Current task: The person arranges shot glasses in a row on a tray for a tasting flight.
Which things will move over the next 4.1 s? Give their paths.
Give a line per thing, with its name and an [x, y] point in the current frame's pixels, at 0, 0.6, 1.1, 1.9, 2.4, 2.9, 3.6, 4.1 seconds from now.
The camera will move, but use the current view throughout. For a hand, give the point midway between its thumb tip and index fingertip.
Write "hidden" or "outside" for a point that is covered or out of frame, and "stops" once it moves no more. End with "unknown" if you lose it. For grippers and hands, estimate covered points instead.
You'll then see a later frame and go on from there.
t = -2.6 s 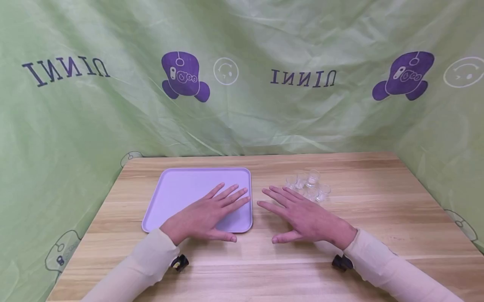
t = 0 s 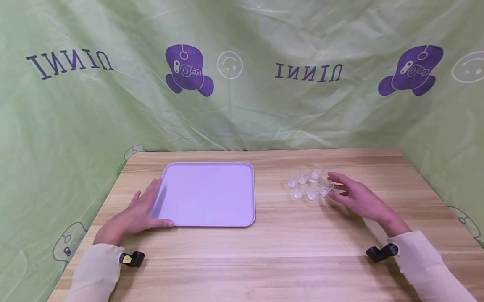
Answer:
clear shot glass: [326, 189] [326, 188] [325, 189] [331, 171] [289, 163] [245, 170] [196, 175] [182, 180]
right hand: [329, 185] [326, 188] [326, 189] [330, 170] [287, 163] [242, 171] [194, 178] [179, 181]

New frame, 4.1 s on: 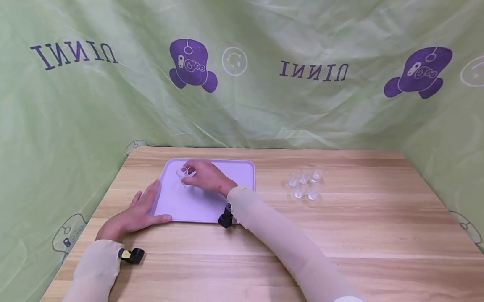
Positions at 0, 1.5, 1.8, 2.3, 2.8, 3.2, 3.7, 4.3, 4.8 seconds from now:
right hand: [180, 177] [177, 181] [178, 178] [191, 174] [218, 176] [259, 177] [301, 176] [316, 179] [316, 186]

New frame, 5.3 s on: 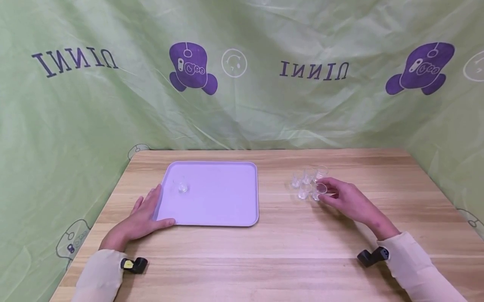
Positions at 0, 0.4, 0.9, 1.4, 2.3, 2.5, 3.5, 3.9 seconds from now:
clear shot glass: [319, 192] [320, 192] [324, 189] [317, 179] [279, 176] [273, 176] [230, 176] [212, 182]
right hand: [319, 191] [319, 194] [323, 192] [316, 182] [277, 180] [271, 180] [229, 181] [211, 187]

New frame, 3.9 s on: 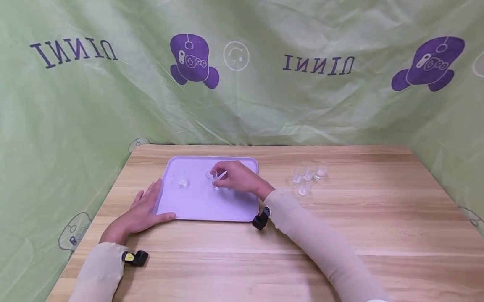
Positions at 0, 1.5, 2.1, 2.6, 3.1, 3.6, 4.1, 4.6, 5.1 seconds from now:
clear shot glass: [213, 178] [194, 178] stops
right hand: [212, 182] [191, 178] [193, 180] [200, 176] [221, 174] [257, 181] [297, 170] [317, 164] [320, 168]

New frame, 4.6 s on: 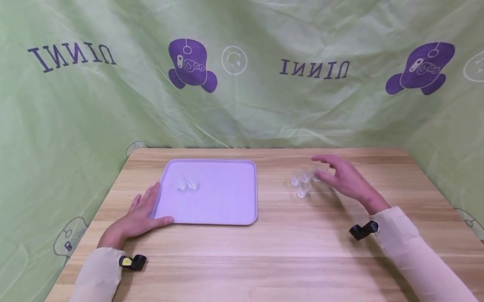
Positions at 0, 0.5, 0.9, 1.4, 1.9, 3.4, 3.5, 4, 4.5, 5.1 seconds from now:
clear shot glass: [318, 174] [318, 174] [319, 173] [320, 173] [322, 173] [293, 154] [288, 153] [269, 154] [247, 161] [224, 173]
right hand: [314, 166] [318, 170] [318, 171] [319, 174] [320, 173] [291, 153] [286, 153] [265, 155] [244, 162] [221, 176]

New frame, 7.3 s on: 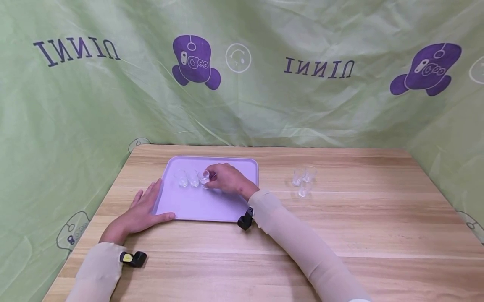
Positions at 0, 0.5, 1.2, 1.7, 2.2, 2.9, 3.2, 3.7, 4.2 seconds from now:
right hand: [204, 184] [204, 184] [210, 178] [233, 171] [274, 165] [304, 167] [307, 169] [309, 174] [312, 176]

